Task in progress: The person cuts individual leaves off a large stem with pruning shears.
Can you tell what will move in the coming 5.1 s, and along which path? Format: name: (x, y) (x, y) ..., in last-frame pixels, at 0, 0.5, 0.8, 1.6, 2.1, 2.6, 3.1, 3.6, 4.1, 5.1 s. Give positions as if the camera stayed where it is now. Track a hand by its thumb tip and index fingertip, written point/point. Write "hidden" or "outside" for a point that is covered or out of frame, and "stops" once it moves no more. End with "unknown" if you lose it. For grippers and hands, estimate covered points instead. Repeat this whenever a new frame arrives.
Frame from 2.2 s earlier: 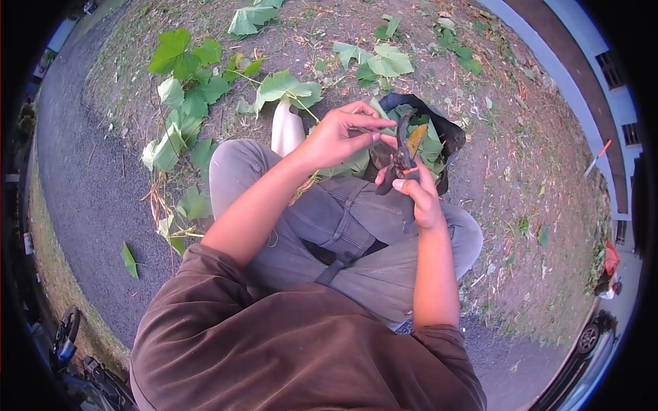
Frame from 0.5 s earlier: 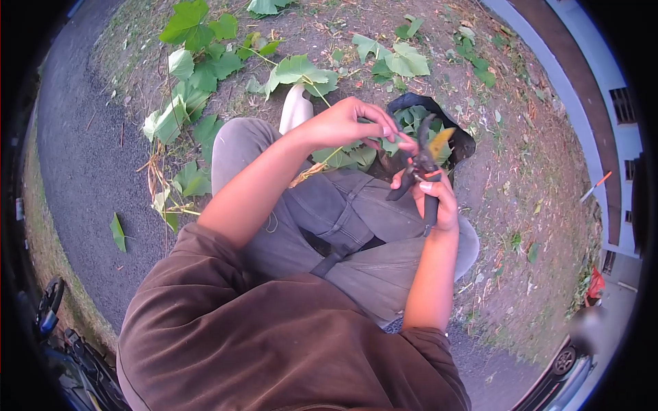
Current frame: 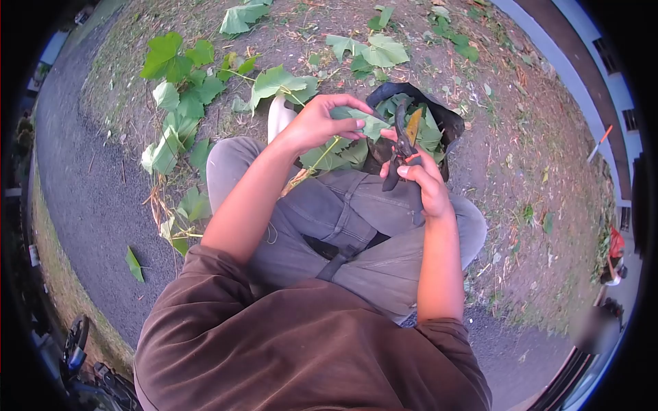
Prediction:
pruning shears with yellow blade: (404, 150) (384, 149) (393, 151) (404, 138) (396, 150) (398, 148) stops
folded green leaf: (362, 121) (368, 96) (385, 110) (394, 111) (390, 106) (392, 106) (395, 121) (390, 110) (387, 101) (394, 120)
left hand: (365, 123)/(371, 113) (363, 101)/(362, 92) (383, 115)/(378, 105) (393, 110)/(394, 105) (389, 104)/(393, 97) (391, 107)/(387, 100) (396, 121)/(395, 114) (388, 109)/(390, 106) (381, 93)/(389, 98) (391, 122)/(394, 115)
right hand: (406, 171)/(389, 133) (378, 170)/(377, 142) (384, 160)/(381, 140) (389, 142)/(388, 138) (404, 139)/(382, 140) (387, 150)/(394, 134) (388, 151)/(390, 133) (388, 144)/(394, 140) (395, 145)/(390, 139) (386, 148)/(391, 140)

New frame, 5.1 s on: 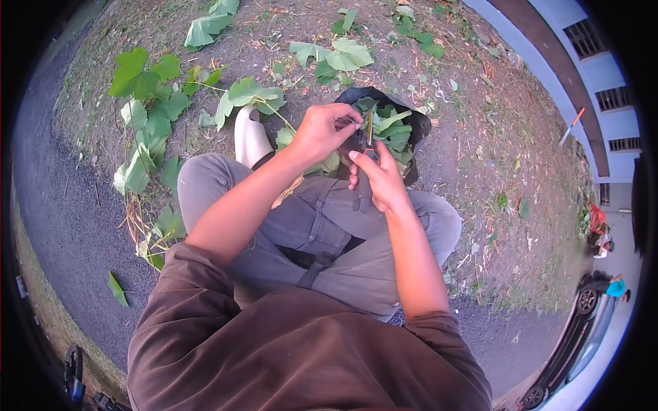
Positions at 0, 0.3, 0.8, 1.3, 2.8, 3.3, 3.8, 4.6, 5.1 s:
pruning shears with yellow blade: (366, 150) (377, 151) (389, 143) (402, 142) (364, 172) (386, 149) (368, 160) (366, 159) (358, 149)
long leafy vine stem: (257, 98) (257, 98) (257, 98) (257, 98) (303, 73) (342, 90) (312, 41) (322, 49) (343, 71)
large pale green leaf: hidden hidden hidden hidden (329, 124) (350, 133) (357, 119) stops
broad serrated green leaf: hidden hidden hidden hidden (404, 127) (415, 167) (380, 170) stops
dried brown stem piece: (288, 190) (288, 190) hidden hidden (238, 172) (286, 179) (247, 131) (278, 133) (295, 137)
left hand: (356, 127)/(359, 120) (355, 119)/(362, 106) (376, 155)/(373, 139) (372, 144)/(374, 98) (269, 175)/(266, 166) (314, 185)/(315, 176) (289, 133)/(288, 124) (302, 138)/(301, 132) (313, 160)/(315, 149)
right hand: (352, 154)/(358, 145) (380, 142)/(365, 135) (380, 141)/(381, 122) (387, 157)/(375, 138) (364, 207)/(332, 195) (373, 160)/(358, 169) (358, 186)/(337, 181) (359, 174)/(345, 176) (359, 179)/(385, 155)

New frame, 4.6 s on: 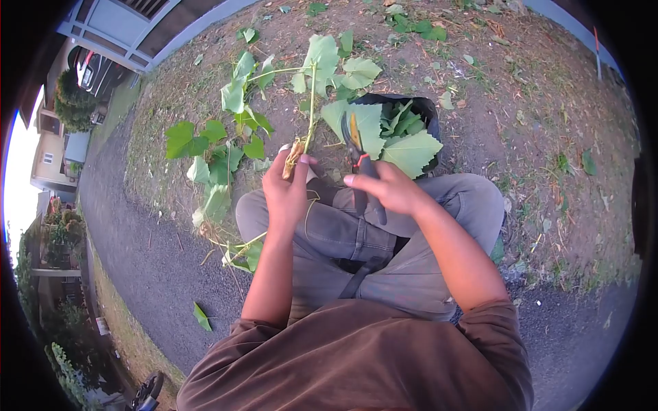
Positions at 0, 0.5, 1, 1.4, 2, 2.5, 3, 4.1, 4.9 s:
pruning shears with yellow blade: (359, 156) (358, 150) (379, 136) (410, 124) (425, 121) (424, 121) (436, 117) (381, 138) (388, 138)
long leafy vine stem: (311, 80) (335, 91) (311, 90) (235, 136) (278, 153) (215, 175) (270, 190) stops
large pale green leaf: (355, 123) (355, 123) (355, 123) (355, 123) (355, 123) (355, 123) (333, 118) (345, 170) (341, 173)
dried brown stem piece: (294, 158) (311, 158) (382, 117) (382, 117) (382, 117) (382, 117) (387, 118) (385, 99) hidden
left hand: (304, 156)/(306, 152) (321, 171)/(324, 162) (299, 161)/(300, 152) (251, 168)/(241, 155) (336, 196)/(327, 173) (228, 188)/(220, 185) (373, 128)/(371, 115) (362, 110)/(367, 102) (349, 173)/(354, 160)
right hand: (351, 170)/(350, 177) (370, 177)/(384, 148) (360, 160)/(370, 158) (410, 121)/(390, 129) (436, 112)/(410, 118) (432, 111)/(408, 118) (446, 108)/(422, 112) (364, 149)/(369, 155) (396, 125)/(373, 143)

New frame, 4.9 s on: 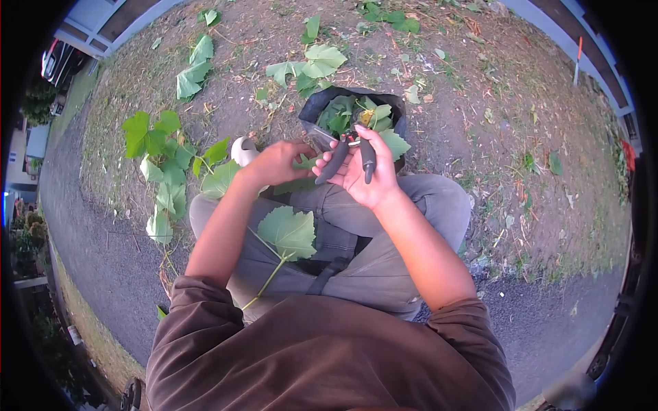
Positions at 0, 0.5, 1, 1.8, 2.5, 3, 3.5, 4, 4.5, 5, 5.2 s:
pruning shears with yellow blade: (353, 139) (348, 138) (341, 142) (335, 145) (330, 146) (332, 141) (334, 138) (330, 144) (332, 142) stops
large pale green leaf: (299, 174) (291, 161) (288, 160) (286, 185) (286, 176) (289, 177) (294, 173) (256, 154) (270, 159) (271, 147) (285, 151)
left hand: (308, 173)/(313, 158) (315, 180)/(315, 175) (313, 181)/(317, 178) (322, 136)/(332, 131) (309, 133)/(310, 129) (317, 127)/(312, 119) (321, 121)/(320, 107) (256, 95)/(257, 107) (283, 112)/(276, 116) (292, 129)/(277, 104) (306, 149)/(303, 125)
right hand: (363, 125)/(336, 144) (354, 122)/(336, 144) (348, 128)/(326, 151) (328, 149)/(321, 160) (319, 157)/(321, 167) (320, 149)/(324, 162) (327, 145)/(325, 157) (326, 152)/(316, 159) (334, 152)/(313, 136) (337, 150)/(317, 134) (338, 151)/(317, 132)

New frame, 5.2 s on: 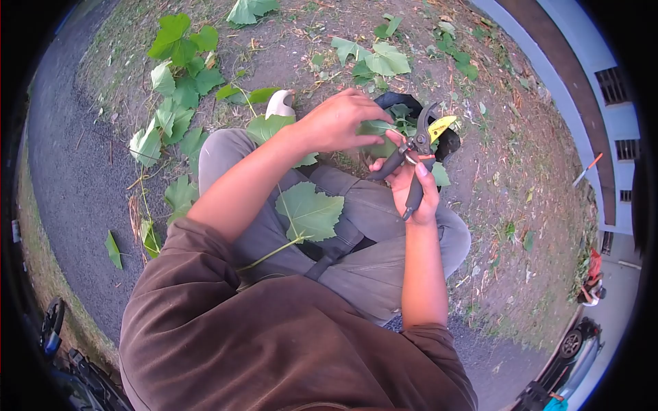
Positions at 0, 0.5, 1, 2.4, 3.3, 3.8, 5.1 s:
pruning shears with yellow blade: (417, 151) (395, 160) (427, 150) (403, 152) (414, 150) (409, 153) (420, 150)
large pale green leaf: (378, 138) (358, 150) (376, 120) (359, 141) (371, 135) (362, 145) (374, 142)
left hand: (377, 142)/(386, 119) (368, 152)/(375, 135) (359, 99)/(364, 79) (356, 138)/(358, 132) (368, 130)/(377, 126) (378, 120)/(390, 113) (372, 129)/(367, 125)
right hand: (421, 164)/(397, 133) (383, 179)/(374, 149) (430, 162)/(414, 131) (398, 168)/(385, 145) (410, 164)/(397, 141) (406, 168)/(392, 142) (421, 164)/(396, 138)

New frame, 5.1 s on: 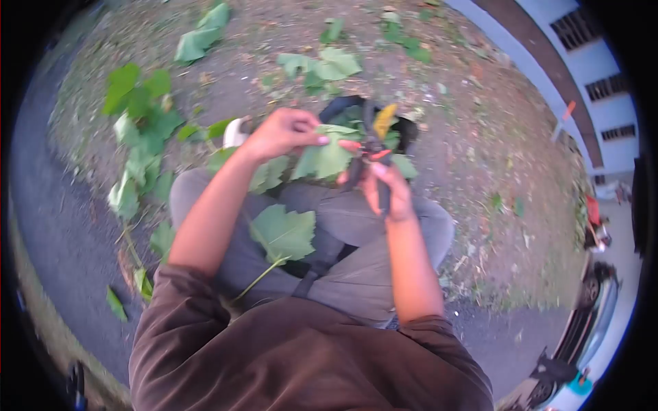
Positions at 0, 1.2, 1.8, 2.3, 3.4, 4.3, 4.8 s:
pruning shears with yellow blade: (373, 150) (353, 165) (354, 159) (363, 151) (388, 147) (381, 153) (382, 150)
large pale green leaf: (327, 152) (329, 140) (320, 157) (334, 138) (331, 120) (352, 122) (352, 123)
left hand: (323, 140)/(319, 137) (326, 142)/(334, 126) (324, 144)/(332, 131) (331, 132)/(329, 116) (323, 114)/(322, 103) (337, 140)/(333, 131) (342, 140)/(345, 128)
right hand: (375, 164)/(348, 143) (356, 188)/(332, 154) (362, 179)/(335, 160) (366, 168)/(344, 148) (398, 162)/(367, 134) (380, 169)/(362, 134) (389, 169)/(359, 135)

